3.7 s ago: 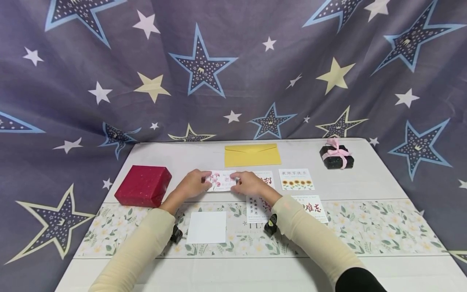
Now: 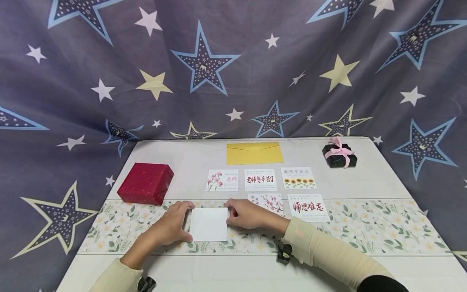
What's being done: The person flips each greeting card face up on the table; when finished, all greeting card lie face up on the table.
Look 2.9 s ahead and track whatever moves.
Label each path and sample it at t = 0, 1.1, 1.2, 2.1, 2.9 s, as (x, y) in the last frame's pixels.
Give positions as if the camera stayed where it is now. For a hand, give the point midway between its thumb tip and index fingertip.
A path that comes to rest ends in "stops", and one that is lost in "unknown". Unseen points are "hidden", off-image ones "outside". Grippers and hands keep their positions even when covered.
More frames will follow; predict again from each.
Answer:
white greeting card with red calligraphy: (209, 224) (215, 199) (216, 200) (222, 205) (221, 208)
left hand: (190, 222) (197, 200) (199, 201) (203, 206) (204, 210)
right hand: (221, 213) (228, 198) (229, 198) (228, 202) (226, 206)

